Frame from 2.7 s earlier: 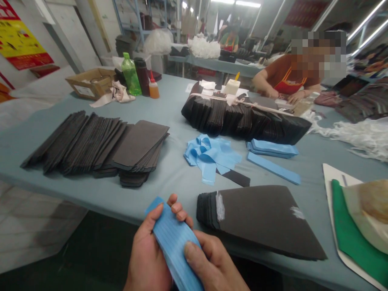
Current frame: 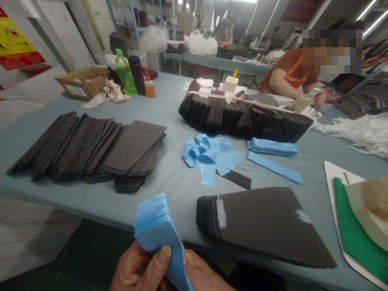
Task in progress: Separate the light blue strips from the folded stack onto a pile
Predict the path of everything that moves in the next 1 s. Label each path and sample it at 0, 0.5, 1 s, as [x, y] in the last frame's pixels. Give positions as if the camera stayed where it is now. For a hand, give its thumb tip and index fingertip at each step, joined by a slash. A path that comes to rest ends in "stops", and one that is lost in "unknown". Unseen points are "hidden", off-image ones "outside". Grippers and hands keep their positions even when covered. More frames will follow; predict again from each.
stack of light blue strips: [161, 234] [161, 240] [162, 245]

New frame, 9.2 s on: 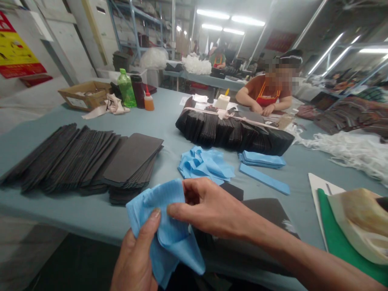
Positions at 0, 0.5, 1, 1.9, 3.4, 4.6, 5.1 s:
stack of light blue strips: [156, 226] [158, 230] [153, 227] [155, 220] [162, 222] [167, 218] [161, 216]
light blue strip: [177, 226] [178, 226] [188, 193] hidden hidden hidden hidden
light blue strip: hidden hidden hidden hidden hidden [186, 208] [195, 193]
left hand: [163, 206]/[163, 207] [166, 205]/[167, 211] [151, 202]/[152, 201] [155, 194]/[156, 191] [184, 216]/[168, 200] [183, 209]/[177, 197] [169, 200]/[170, 191]
right hand: [169, 216]/[177, 218] [187, 211]/[183, 218] [200, 181]/[190, 181] [165, 216]/[168, 210] [168, 219]/[176, 219] [189, 204]/[201, 210] [196, 176]/[200, 184]

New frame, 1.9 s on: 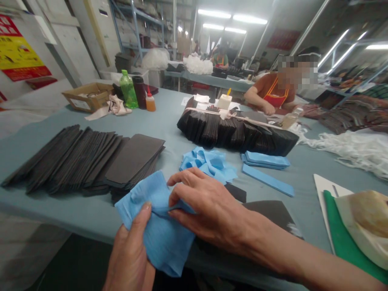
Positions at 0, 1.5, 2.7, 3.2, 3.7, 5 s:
stack of light blue strips: [156, 222] [164, 225] [169, 221] [163, 218] [160, 218] [161, 225]
light blue strip: hidden hidden [188, 210] [197, 195] [227, 148] hidden
left hand: [157, 196]/[158, 192] [186, 219]/[170, 202] [185, 212]/[179, 199] [171, 203]/[172, 193] [168, 203]/[171, 200] [174, 210]/[170, 198]
right hand: [167, 219]/[170, 212] [170, 222]/[178, 222] [191, 207]/[204, 214] [198, 178]/[202, 186] [227, 142]/[224, 144] [181, 184]/[180, 185]

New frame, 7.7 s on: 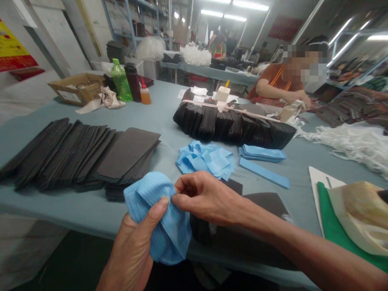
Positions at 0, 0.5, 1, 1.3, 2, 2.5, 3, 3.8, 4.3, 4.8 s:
stack of light blue strips: [159, 217] [158, 223] [156, 220] [149, 214] [154, 200] [144, 209] [144, 211] [144, 214] [151, 221] [147, 224]
light blue strip: hidden [178, 214] [182, 209] [195, 181] hidden hidden hidden hidden hidden hidden
left hand: [171, 194]/[168, 198] [164, 203]/[165, 198] [164, 197]/[165, 191] [160, 196]/[155, 194] [172, 193]/[160, 184] [163, 193]/[154, 198] unknown
right hand: [174, 202]/[179, 206] [180, 198]/[183, 206] [186, 190]/[188, 200] [198, 160]/[200, 169] [197, 161]/[196, 158] [195, 158]/[205, 168] [200, 162]/[200, 152] [170, 237]/[183, 234] [163, 205]/[170, 197] [174, 198]/[178, 207]

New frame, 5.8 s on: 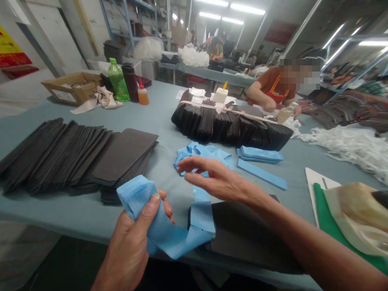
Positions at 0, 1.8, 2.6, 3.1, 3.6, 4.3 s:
stack of light blue strips: [149, 213] [160, 205] [186, 210] [207, 151] [198, 131] [219, 120]
left hand: [166, 192]/[162, 197] [176, 197]/[164, 179] [187, 205]/[188, 206] unknown
right hand: [186, 179]/[177, 174] [176, 193]/[176, 182] [190, 181]/[203, 189] [216, 148]/[224, 150] [211, 121]/[220, 117] [237, 109]/[247, 105]

